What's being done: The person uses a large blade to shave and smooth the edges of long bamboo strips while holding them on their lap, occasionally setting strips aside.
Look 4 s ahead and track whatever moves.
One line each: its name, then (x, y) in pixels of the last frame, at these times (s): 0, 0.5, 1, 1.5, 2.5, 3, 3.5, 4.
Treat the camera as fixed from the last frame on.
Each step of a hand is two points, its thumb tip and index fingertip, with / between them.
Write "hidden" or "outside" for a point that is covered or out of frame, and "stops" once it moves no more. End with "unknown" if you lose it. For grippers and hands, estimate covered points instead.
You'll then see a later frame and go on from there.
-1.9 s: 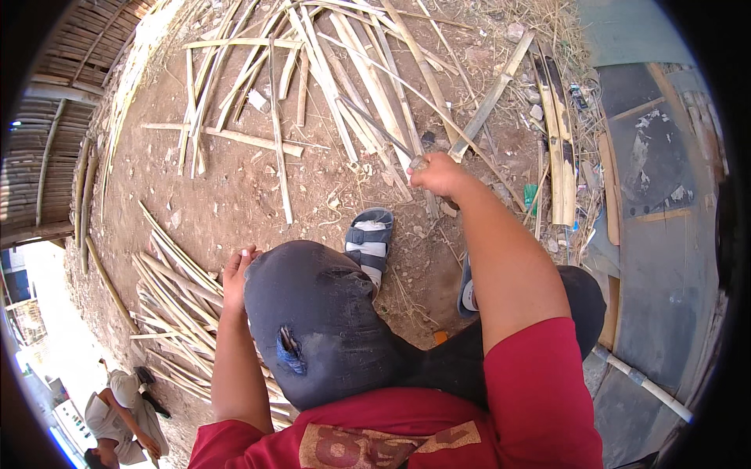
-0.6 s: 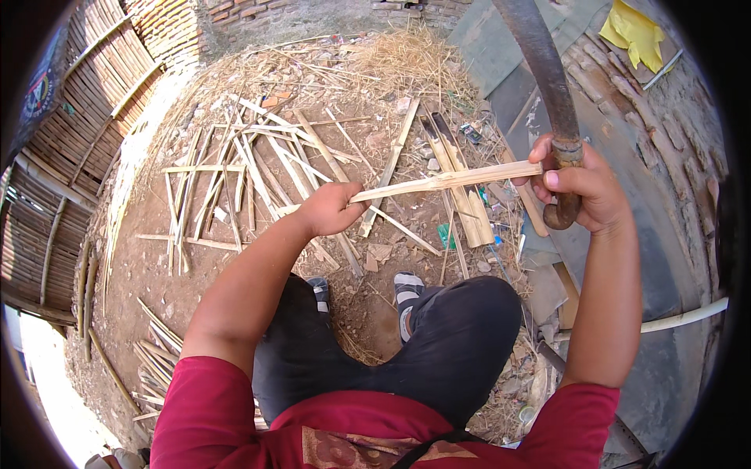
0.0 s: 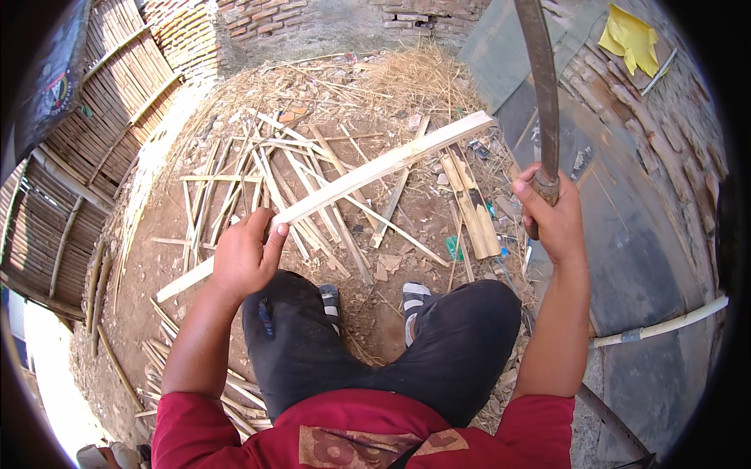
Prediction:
machete with wooden handle: (546, 94) (430, 111) (424, 126) (393, 146) (404, 154) (409, 148) (403, 147) (414, 137)
long pale bamboo strip: (329, 193) (328, 235) (323, 259) (317, 258) (323, 256) stops
left hand: (284, 226)/(272, 227) (296, 305)/(275, 296) (256, 381)/(236, 372) (252, 376)/(242, 380) (253, 368)/(244, 375) stops
right hand: (515, 181)/(522, 180) (375, 181)/(387, 183) (380, 186)/(394, 192) (420, 197)/(429, 184) (417, 224)/(422, 211) (424, 224)/(429, 211) (426, 213)/(432, 203) (427, 206)/(431, 194)

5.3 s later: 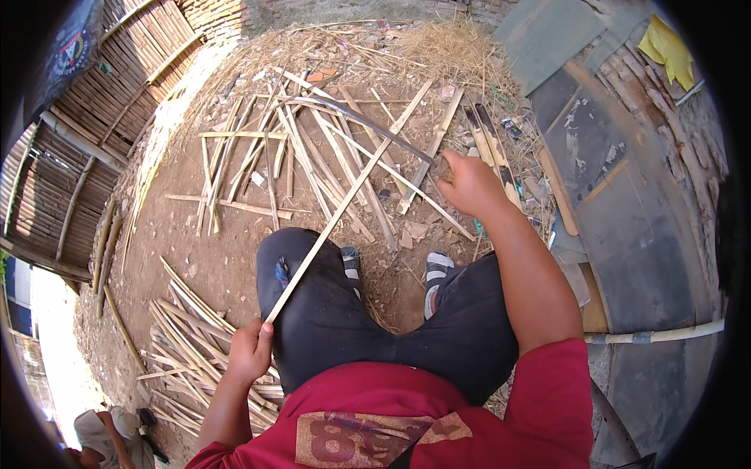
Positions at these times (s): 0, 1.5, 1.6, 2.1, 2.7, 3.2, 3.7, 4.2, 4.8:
machete with wooden handle: (373, 127) (455, 69) (465, 69) (361, 164) (332, 208) (355, 179) (340, 185) (336, 230) (387, 141)
long pale bamboo strip: (339, 212) (360, 212) (351, 202) (316, 201) (327, 225) (331, 224) (331, 222) (335, 227) (339, 225)
left hand: (270, 323)/(262, 341) (260, 334)/(265, 359) (255, 334)/(262, 360) (267, 328)/(261, 345) (275, 333)/(261, 341) (280, 325)/(265, 334) (279, 331)/(261, 339) stops
right hand: (438, 182)/(446, 165) (429, 152)/(435, 144) (440, 147)/(446, 140) (419, 194)/(426, 173) (399, 216)/(395, 200) (417, 195)/(418, 183) (408, 197)/(407, 185) (406, 207)/(400, 199) (447, 173)/(447, 163)

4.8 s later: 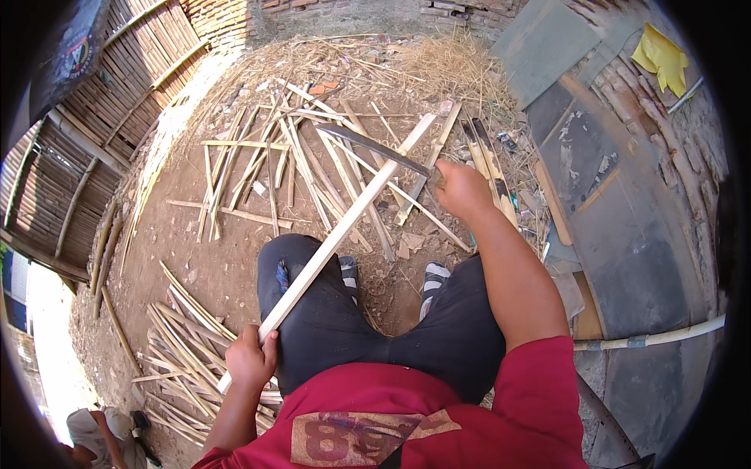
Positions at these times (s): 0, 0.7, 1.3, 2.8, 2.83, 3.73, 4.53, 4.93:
machete with wooden handle: (387, 152) (404, 131) (365, 204) (341, 217) (345, 228) (349, 171) (349, 192) (355, 170)
left hand: (273, 334)/(258, 337) (266, 336)/(252, 340) (275, 352)/(258, 352) (266, 351)/(262, 361) (268, 350)/(262, 359) (270, 338)/(260, 342) (274, 329)/(263, 337) (270, 326)/(258, 333)
right hand: (443, 183)/(444, 174) (452, 174)/(456, 168) (431, 206)/(432, 194) (401, 228)/(405, 208) (411, 218)/(415, 201) (397, 217)/(397, 202) (401, 218)/(407, 199) (408, 211)/(405, 195)

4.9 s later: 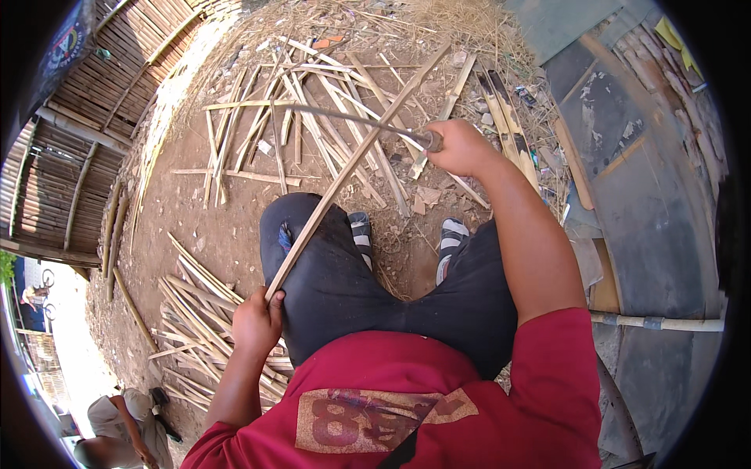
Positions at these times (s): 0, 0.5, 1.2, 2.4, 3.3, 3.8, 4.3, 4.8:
machete with wooden handle: (366, 121) (385, 117) (415, 91) (391, 94) (414, 87) (391, 112) (348, 193) (377, 135)
long pale bamboo strip: (344, 176) (346, 179) (350, 171) (341, 185) (341, 181) (355, 187) (350, 183) (357, 184)
left hand: (279, 294)/(267, 301) (280, 294)/(268, 303) (281, 298)/(271, 303) (279, 307)/(276, 322) (281, 309)/(274, 316) stops
right hand: (427, 165)/(422, 148) (442, 159)/(435, 142) (450, 153)/(450, 130) (451, 144)/(452, 127) (446, 147)/(446, 128) (444, 165)/(447, 140) (426, 184)/(419, 168) (436, 170)/(438, 147)

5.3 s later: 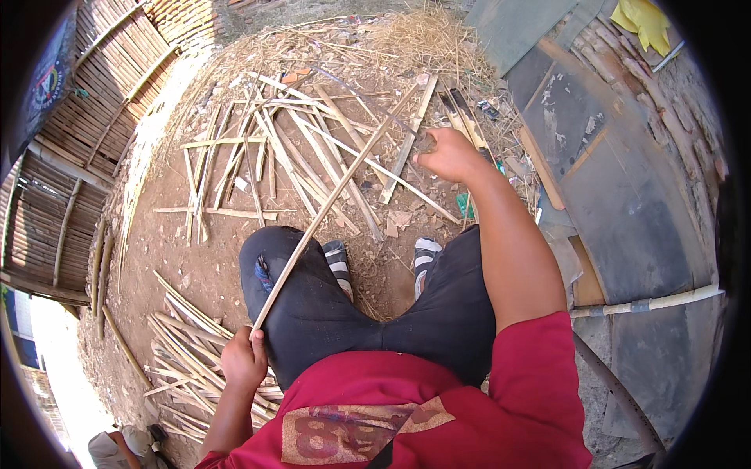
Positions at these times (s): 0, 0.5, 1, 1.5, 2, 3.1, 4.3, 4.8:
machete with wooden handle: (378, 107) (330, 166) (306, 226) (313, 192) (300, 210) (321, 175) (296, 256) (316, 205)
left hand: (258, 329)/(252, 340) (252, 327)/(251, 344) (261, 317)/(255, 335) (264, 315)/(254, 327) (263, 322)/(251, 333) (257, 320)/(239, 321) (276, 327)/(262, 340) (278, 321)/(264, 333)
right hand: (413, 162)/(414, 148) (391, 190)/(398, 174) (372, 219)/(371, 198) (380, 213)/(373, 193) (378, 211)/(372, 195) (378, 199)/(382, 177) (373, 229)/(361, 217) (383, 211)/(375, 202)

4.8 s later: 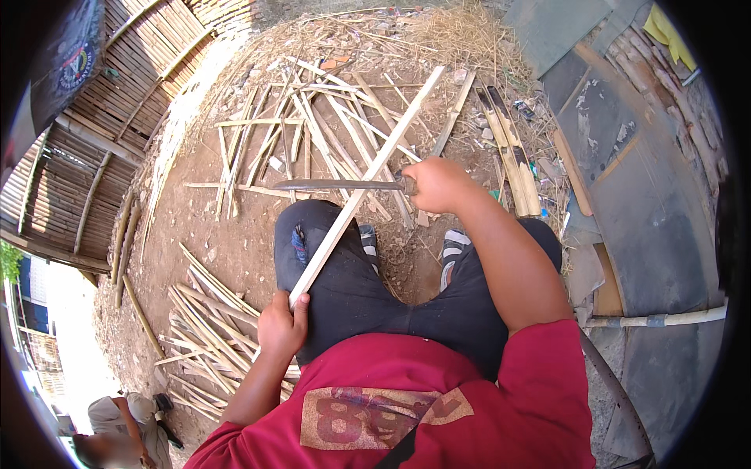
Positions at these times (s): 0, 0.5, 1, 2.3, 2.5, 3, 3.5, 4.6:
machete with wooden handle: (354, 184) (341, 223) (381, 140) (411, 107) (381, 170) (428, 95) (409, 118) (417, 119)
left hand: (305, 296)/(289, 307) (301, 300)/(286, 313) (302, 303)/(285, 314) (296, 307)/(281, 312) (295, 309)/(280, 312) (294, 306)/(279, 311) (291, 306)/(275, 309) (289, 311)/(272, 310)
right hand: (420, 196)/(412, 186) (411, 205)/(404, 193) (431, 172)/(430, 161) (460, 152)/(460, 141) (454, 158)/(452, 146) (468, 141)/(467, 128) (470, 156)/(468, 149) (471, 157)/(470, 150)

